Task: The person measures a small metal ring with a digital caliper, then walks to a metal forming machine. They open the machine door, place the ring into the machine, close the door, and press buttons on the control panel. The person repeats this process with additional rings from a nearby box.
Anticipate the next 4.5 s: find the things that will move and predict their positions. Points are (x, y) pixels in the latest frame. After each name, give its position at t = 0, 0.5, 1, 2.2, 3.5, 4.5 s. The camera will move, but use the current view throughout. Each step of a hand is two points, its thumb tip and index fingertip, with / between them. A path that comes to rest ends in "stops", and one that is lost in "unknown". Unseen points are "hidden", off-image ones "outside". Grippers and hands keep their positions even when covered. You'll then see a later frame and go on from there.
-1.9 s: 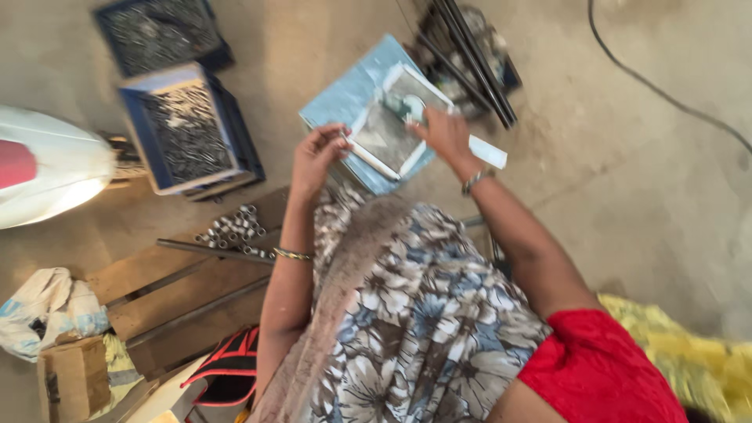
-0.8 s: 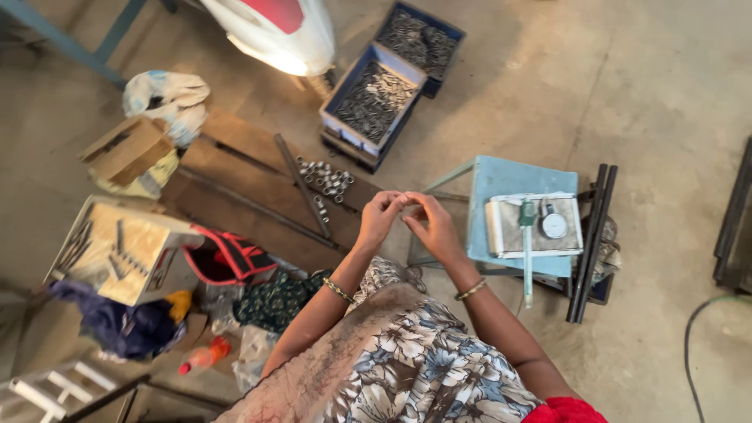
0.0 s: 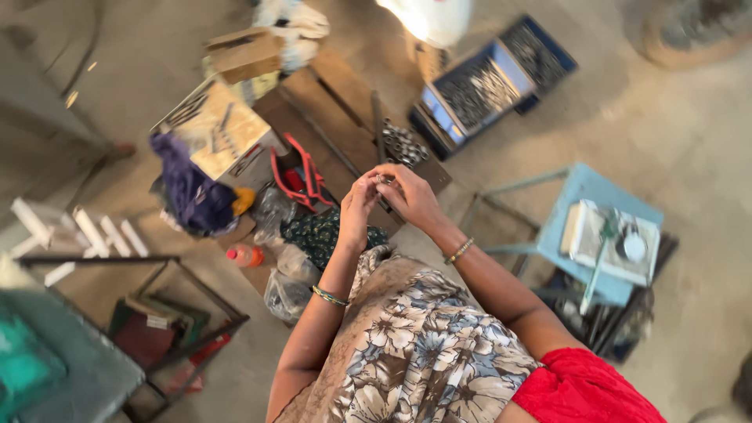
small metal ring: (382, 179) (292, 204) (266, 262) outside hidden hidden
left hand: (361, 180)/(377, 174) (290, 213)/(291, 201) (264, 275)/(261, 259) outside outside outside
right hand: (383, 187)/(381, 173) (291, 200)/(294, 206) (258, 256)/(273, 261) outside outside outside

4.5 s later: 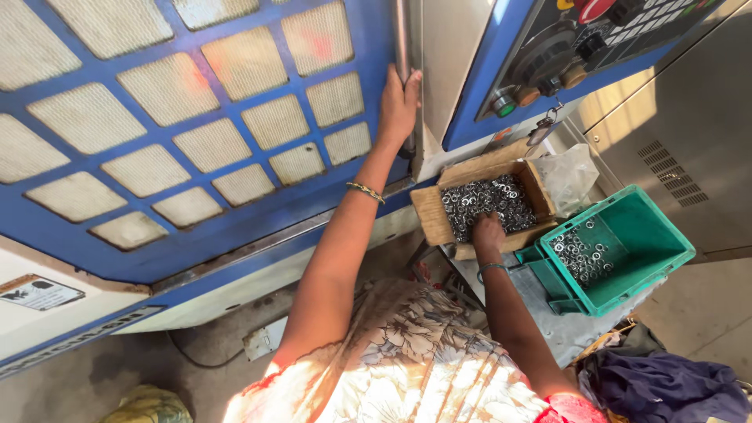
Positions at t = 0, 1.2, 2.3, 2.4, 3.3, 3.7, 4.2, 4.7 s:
blue sliding machine door: (206, 129) (186, 168) (117, 205) (110, 210) (150, 230) (136, 253) (81, 282) (64, 277)
small metal ring: hidden hidden (485, 221) (480, 227) (260, 199) (182, 137) stops
left hand: (421, 66)/(412, 67) (332, 81)/(313, 83) (151, 144)/(157, 149) (126, 154)/(133, 154) (54, 209)/(34, 202) (59, 220)/(61, 227) (43, 237)/(45, 241) (38, 235)/(43, 241)
right hand: (477, 212)/(477, 212) (464, 213)/(463, 209) (480, 204)/(485, 206) (482, 211)/(487, 212) (257, 196)/(259, 195) (165, 131)/(169, 132) (164, 137)/(165, 129) (169, 142)/(171, 138)

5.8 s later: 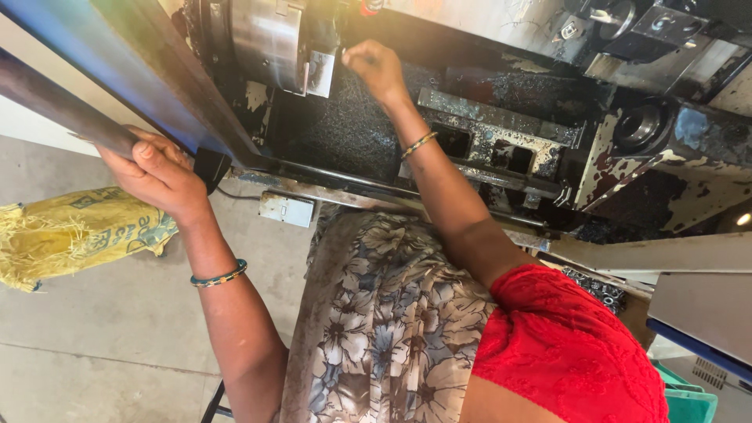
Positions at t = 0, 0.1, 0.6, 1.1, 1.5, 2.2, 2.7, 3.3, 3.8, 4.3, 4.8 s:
blue sliding machine door: (123, 73) (123, 72) (117, 71) (122, 66) (124, 65) (127, 66) (127, 68) (129, 67) (131, 64) (124, 58) (119, 49)
left hand: (138, 144)/(123, 119) (135, 144)/(114, 118) (126, 143)/(102, 120) (129, 144)/(124, 125) (133, 141)/(136, 130) (131, 141)/(135, 130) (136, 144)/(135, 126) (136, 139)/(135, 122) (140, 142)/(143, 128) (144, 145)/(148, 140) (145, 144)/(154, 144)
right hand: (338, 49)/(340, 50) (343, 38)/(344, 41) (335, 39)/(338, 36) (339, 46)/(338, 34) (345, 43)/(346, 44) (350, 50)/(354, 45) (348, 44)/(349, 34) (347, 41)/(347, 40) (359, 70)/(351, 45) stops

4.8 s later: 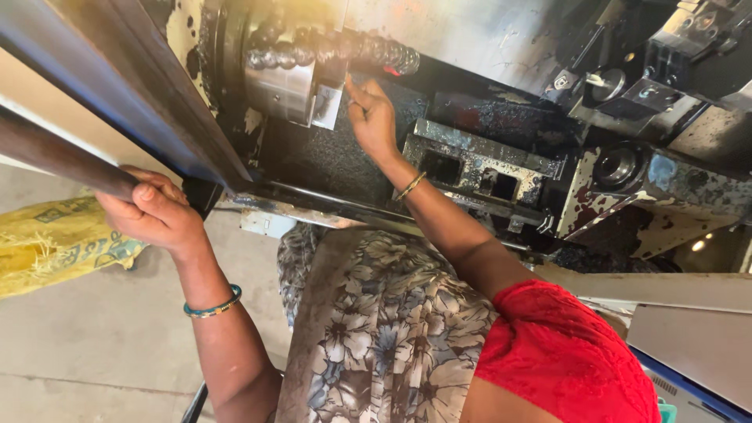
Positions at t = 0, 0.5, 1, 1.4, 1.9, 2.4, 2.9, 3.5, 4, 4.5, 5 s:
blue sliding machine door: (112, 88) (127, 101) (145, 115) (184, 98) (290, 196) (424, 277) (532, 341) (539, 325) (502, 373) stops
small metal ring: hidden hidden hidden (410, 204) (570, 361) hidden hidden (544, 357) (555, 345) (549, 361) (522, 359)
left hand: (138, 187)/(144, 181) (136, 181)/(134, 164) (128, 160)/(116, 140) (188, 169)/(181, 146) (349, 206)/(340, 184) (489, 245)/(485, 226) (569, 275)/(564, 258) (607, 267)/(592, 245) (550, 339)/(549, 317) (541, 347)/(541, 344) (514, 343)/(516, 341)
right hand: (355, 104)/(343, 79) (359, 103)/(346, 72) (360, 106)/(355, 75) (388, 188)/(389, 173) (564, 353)/(595, 350) (590, 402)/outside (615, 391)/(704, 407) (556, 354)/(562, 335) (562, 366)/(564, 358) (561, 383)/(564, 375) (526, 380)/(541, 376)

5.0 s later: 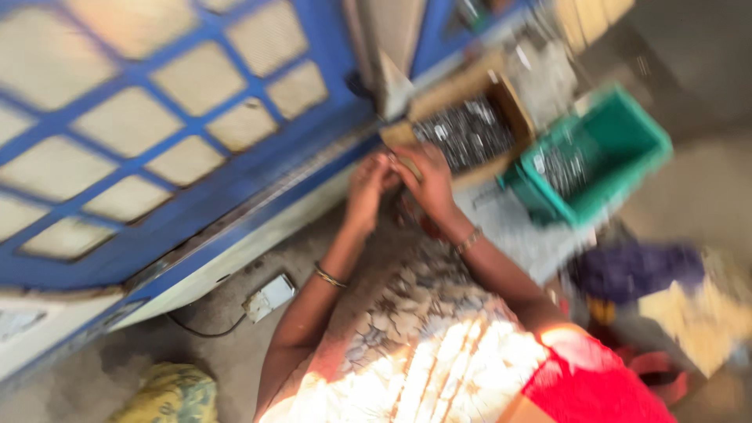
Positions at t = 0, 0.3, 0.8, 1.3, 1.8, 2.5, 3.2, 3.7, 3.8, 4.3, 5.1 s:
small metal ring: (390, 159) (385, 168) (373, 179) (367, 186) (368, 189) (367, 191) (360, 190) (476, 188) (522, 178) hidden hidden
left hand: (382, 158)/(392, 157) (366, 165)/(385, 164) (361, 179)/(376, 180) (363, 190)/(373, 188) (356, 187)/(370, 185) (358, 187)/(371, 188) (356, 189)/(358, 191) (382, 171)/(384, 176) (393, 166)/(393, 169) (426, 174)/(421, 145) (422, 186)/(423, 143)
right hand: (395, 165)/(398, 151) (380, 182)/(388, 159) (380, 192)/(381, 168) (368, 196)/(371, 177) (365, 196)/(371, 180) (366, 199)/(372, 184) (356, 201)/(368, 185) (472, 190)/(482, 178) (515, 180)/(527, 168) (501, 140)/(503, 125) (454, 141)/(444, 131)

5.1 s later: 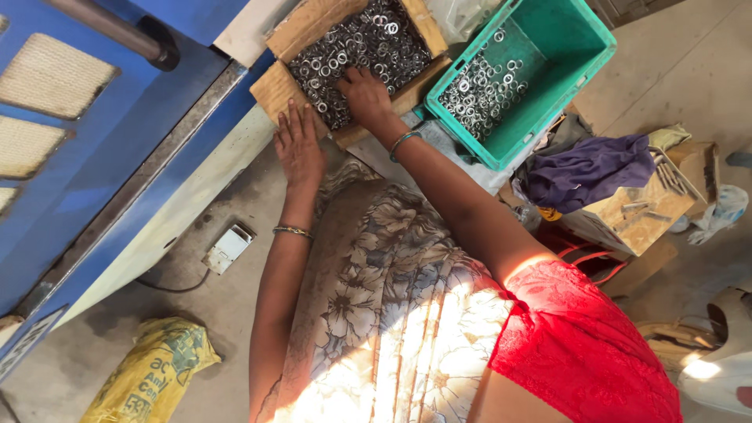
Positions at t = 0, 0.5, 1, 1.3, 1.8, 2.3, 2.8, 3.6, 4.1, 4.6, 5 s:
small metal ring: hidden (362, 84) (355, 62) (355, 70) (348, 62) (344, 63) (340, 69) (173, 70) (35, 70) outside outside
left hand: (320, 148)/(305, 95) (324, 140)/(307, 98) (349, 69)/(347, 51) (344, 62)/(346, 55) (342, 61)/(340, 54) (343, 66)/(342, 63) (333, 73)/(329, 69) (172, 78)/(177, 68) (39, 84)/(50, 66) outside outside
right hand: (343, 88)/(328, 77) (351, 74)/(338, 58) (361, 65)/(355, 51) (368, 67)/(363, 54) (371, 64)/(363, 54) (353, 66)/(346, 57) (345, 71)/(344, 69) (180, 79)/(159, 56) (37, 83)/(24, 56) outside outside

